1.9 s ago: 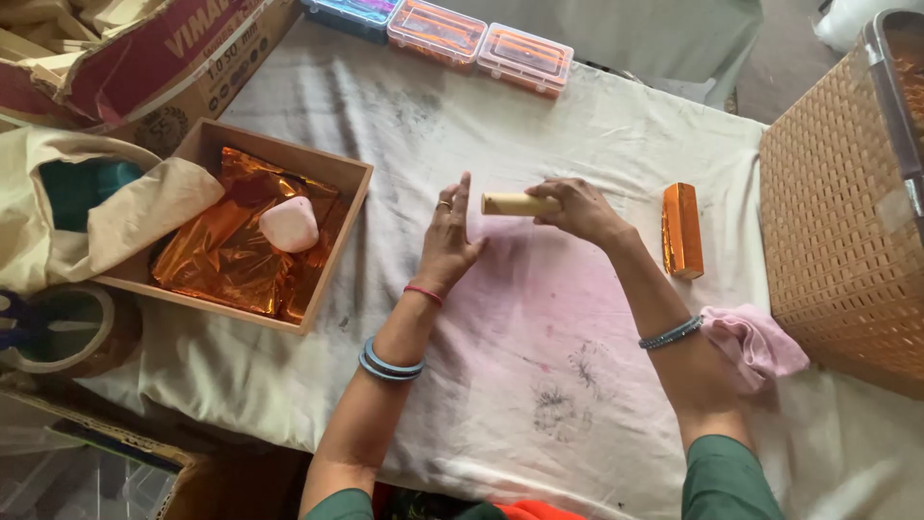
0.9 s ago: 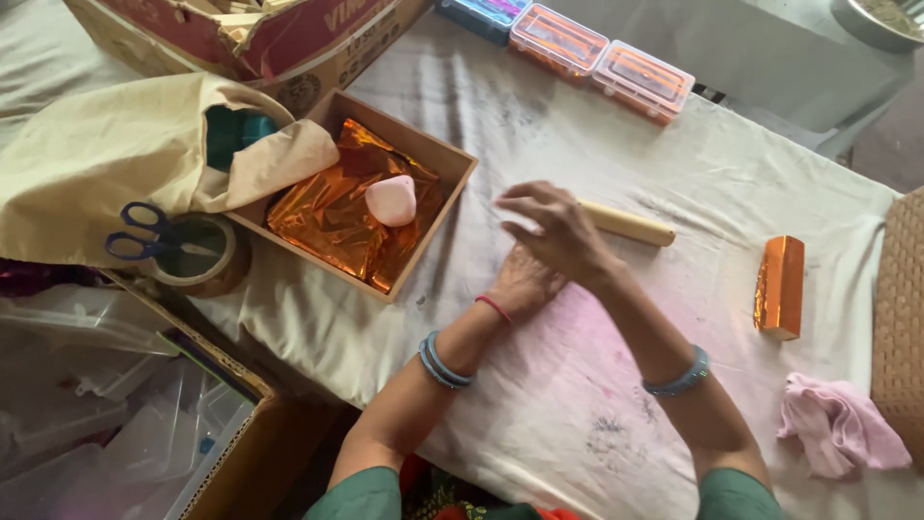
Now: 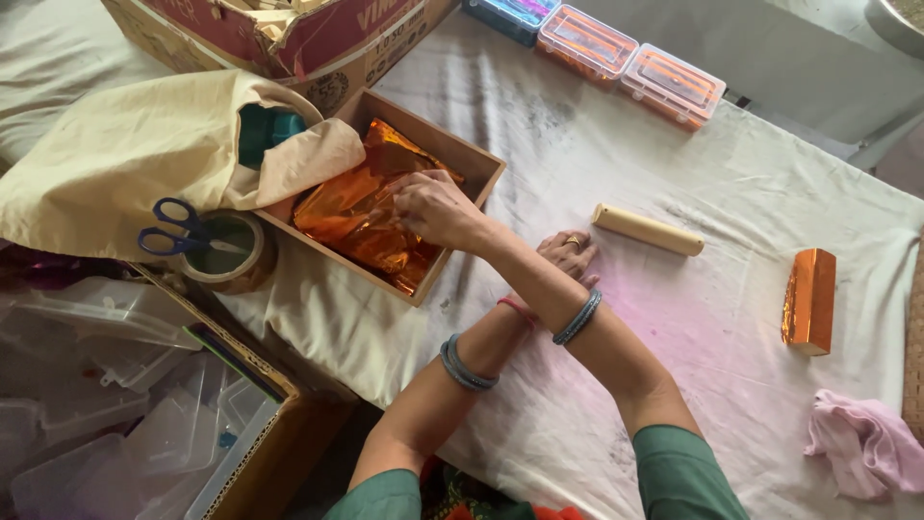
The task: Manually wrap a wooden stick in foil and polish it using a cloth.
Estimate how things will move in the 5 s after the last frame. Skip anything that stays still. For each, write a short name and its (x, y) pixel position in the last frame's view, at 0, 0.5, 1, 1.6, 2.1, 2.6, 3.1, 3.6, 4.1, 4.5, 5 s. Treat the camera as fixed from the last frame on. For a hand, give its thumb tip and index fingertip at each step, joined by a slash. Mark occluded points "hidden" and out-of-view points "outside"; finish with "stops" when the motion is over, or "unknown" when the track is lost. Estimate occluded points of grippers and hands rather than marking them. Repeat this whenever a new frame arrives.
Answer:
orange and silver foil sheet: (372, 209) (380, 203) (557, 257) (634, 324) (647, 333) (636, 302) (638, 303) (652, 310) (657, 297) (657, 310) (658, 315)
left hand: (595, 277)/(592, 242) (595, 278)/(591, 242) (596, 264)/(602, 242) (619, 260)/(635, 235) (657, 314)/(665, 306) (667, 367)/(703, 350) (641, 318)/(661, 304) (638, 358)/(664, 308) (655, 350)/(661, 298) (655, 339)/(657, 288) (664, 363)/(669, 298)
right hand: (401, 224)/(399, 218) (424, 176)/(414, 170) (626, 219)/(616, 239) (682, 309)/(685, 313) (680, 305)/(681, 314) (681, 308)/(686, 313) (679, 308)/(689, 311) (715, 300)/(737, 286) (670, 321)/(672, 295) (651, 364)/(674, 296) (716, 331)/(725, 294)

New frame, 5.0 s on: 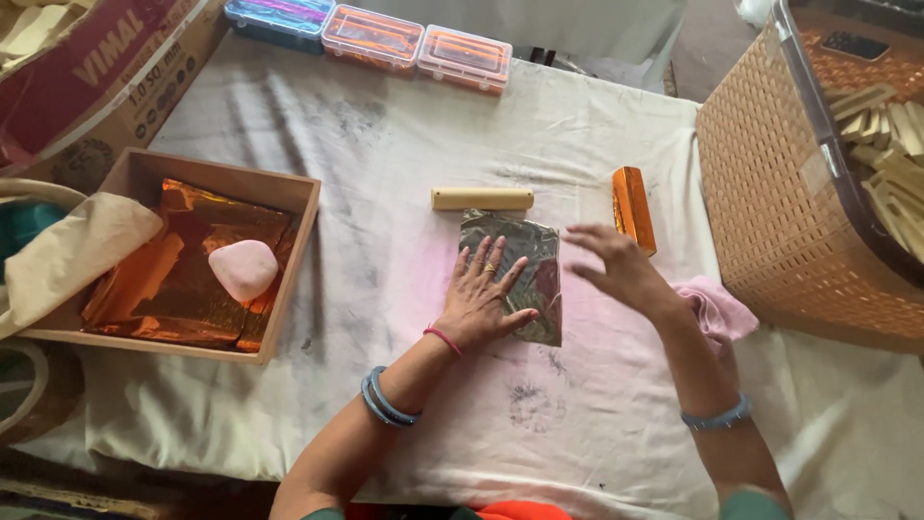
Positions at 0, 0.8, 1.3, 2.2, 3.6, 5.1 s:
pale wooden stick: (482, 199) (490, 188) (525, 262) (513, 254) (515, 257) (521, 260)
left hand: (536, 314)/(524, 255) (538, 312)/(525, 253) (538, 314)/(524, 258) (532, 333)/(522, 276) (483, 278)/(492, 251) (481, 269)/(489, 253)
right hand: (566, 271)/(564, 236) (500, 205)/(493, 182) (541, 285)/(539, 251) (533, 268)/(528, 242) (527, 269)/(523, 240) (532, 241)/(537, 237)

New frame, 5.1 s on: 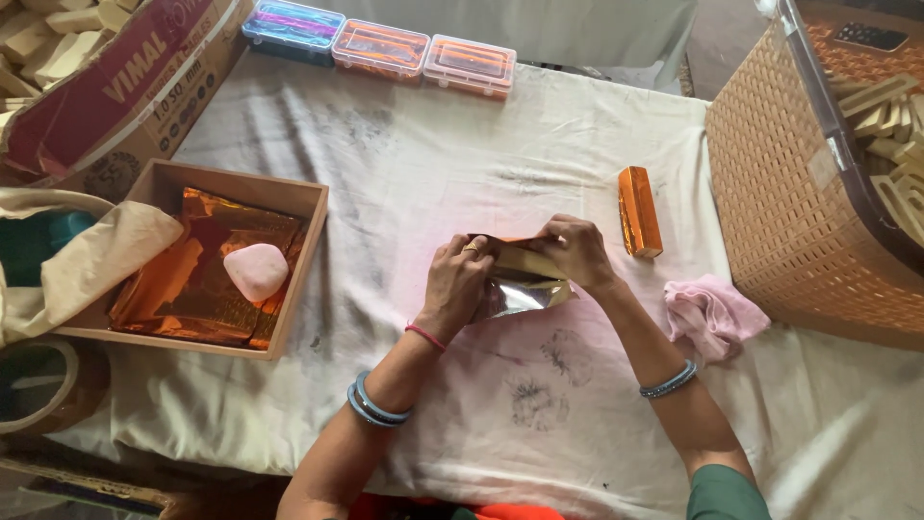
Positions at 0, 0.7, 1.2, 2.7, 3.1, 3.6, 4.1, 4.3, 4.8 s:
pale wooden stick: (523, 260) (520, 258) (522, 263) (515, 266) (511, 265) (515, 270) (511, 268) stops
orange and silver foil sheet: (523, 279) (518, 273) (524, 276) (516, 268) (512, 269) (516, 273) (511, 268) stops
left hand: (485, 270)/(493, 254) (491, 263)/(496, 240) (488, 275)/(493, 256) (487, 289)/(493, 250) (481, 275)/(488, 249) (492, 291)/(509, 242) (478, 281)/(490, 250) (477, 271)/(476, 263) (467, 250)/(452, 262)
right hand: (535, 242)/(540, 238) (535, 244)/(539, 230) (536, 246)/(541, 235) (532, 264)/(533, 262) (528, 277)/(527, 266) (524, 271)/(527, 264) (525, 264)/(537, 265) (525, 266)/(536, 260) (523, 271)/(523, 255)

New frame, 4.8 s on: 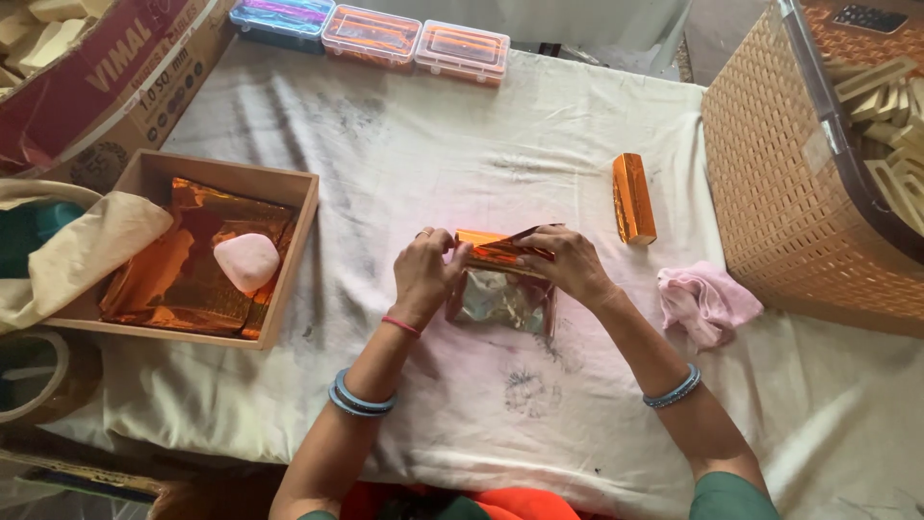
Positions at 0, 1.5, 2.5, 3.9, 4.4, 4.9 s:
pale wooden stick: (502, 259) (505, 255) (506, 258) (504, 267) (505, 275) (504, 283)
orange and silver foil sheet: (502, 259) (505, 255) (506, 258) (504, 267) (505, 275) (504, 283)
orange and silver foil sheet: (504, 296) (505, 238) stops
left hand: (464, 239)/(449, 252) (491, 256)/(480, 250) (477, 266)/(480, 238) (479, 276)/(477, 256) (482, 284)/(482, 258) (479, 292)/(478, 272)
right hand: (520, 260)/(520, 244) (521, 261)/(519, 247) (523, 271)/(527, 246) (521, 283)/(522, 262) (523, 285)/(515, 262) (524, 289)/(517, 274)

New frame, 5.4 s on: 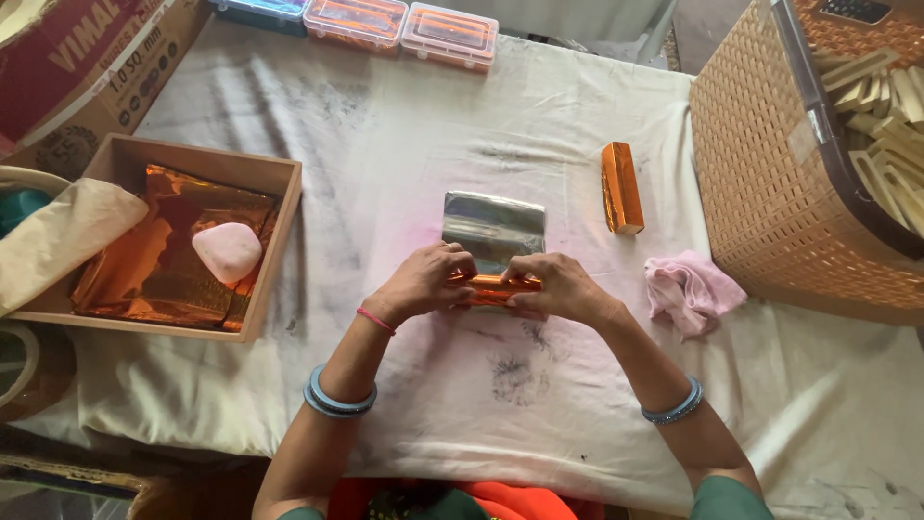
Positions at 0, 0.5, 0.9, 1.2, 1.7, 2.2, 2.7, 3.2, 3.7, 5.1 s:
pale wooden stick: (491, 289) (488, 298) (486, 307) (489, 316) (530, 314) (515, 250) (494, 252) (489, 242) (587, 174) (598, 181)
orange and silver foil sheet: (491, 289) (488, 298) (486, 307) (489, 316) (530, 314) (515, 250) (494, 252) (489, 242) (587, 174) (598, 181)
orange and silver foil sheet: (494, 238) (495, 244) (495, 249) (495, 251) (497, 248) (489, 256) (501, 240) (501, 240) (495, 231) (498, 250)
left hand: (471, 293)/(467, 278) (474, 278)/(476, 261) (473, 258)/(475, 257) (471, 249)/(477, 259) (477, 283)/(489, 269) (482, 285)/(491, 269) (495, 261)/(498, 257) (486, 248)/(493, 247) (494, 256)/(494, 246) (501, 288)/(505, 256)
right hand: (512, 299)/(511, 279) (510, 309)/(500, 283) (514, 327)/(506, 300) (513, 333)/(510, 308) (555, 342)/(553, 311) (539, 258)/(527, 246) (504, 270)/(503, 249) (500, 271)/(500, 232) (585, 188)/(598, 164) (524, 247)/(540, 213)

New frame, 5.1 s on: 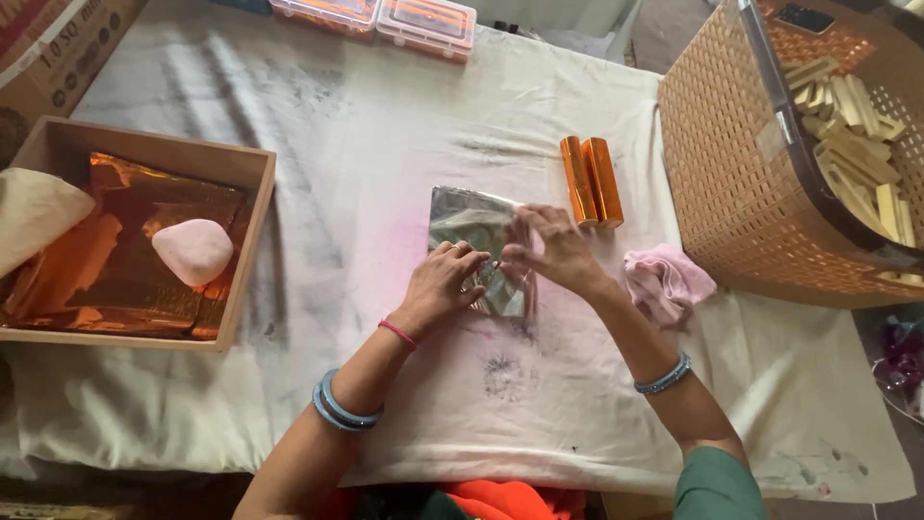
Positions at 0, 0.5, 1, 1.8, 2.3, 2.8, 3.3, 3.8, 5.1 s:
orange and silver foil sheet: (482, 253) (488, 264) (491, 264) (485, 253) (490, 282) (463, 255) (483, 250) (453, 285) (469, 313)
pink cloth: (667, 283) (667, 283) (667, 283) (667, 283) (667, 283) (530, 294) (457, 307) (498, 284) (497, 311)
left hand: (484, 291)/(487, 258) (487, 312)/(479, 287) (479, 269)/(471, 273) (485, 293)/(471, 290) (475, 299)/(480, 285) (481, 309)/(460, 241) (468, 288)/(471, 248) (465, 307)/(460, 275) (502, 224)/(518, 230)
right hand: (506, 248)/(520, 214) (508, 240)/(513, 234) (519, 239)/(514, 232) (524, 240)/(512, 235) (579, 276)/(587, 252) (554, 305)/(537, 279) (475, 301)/(464, 278) (502, 328)/(492, 288) (807, 168)/(815, 154)

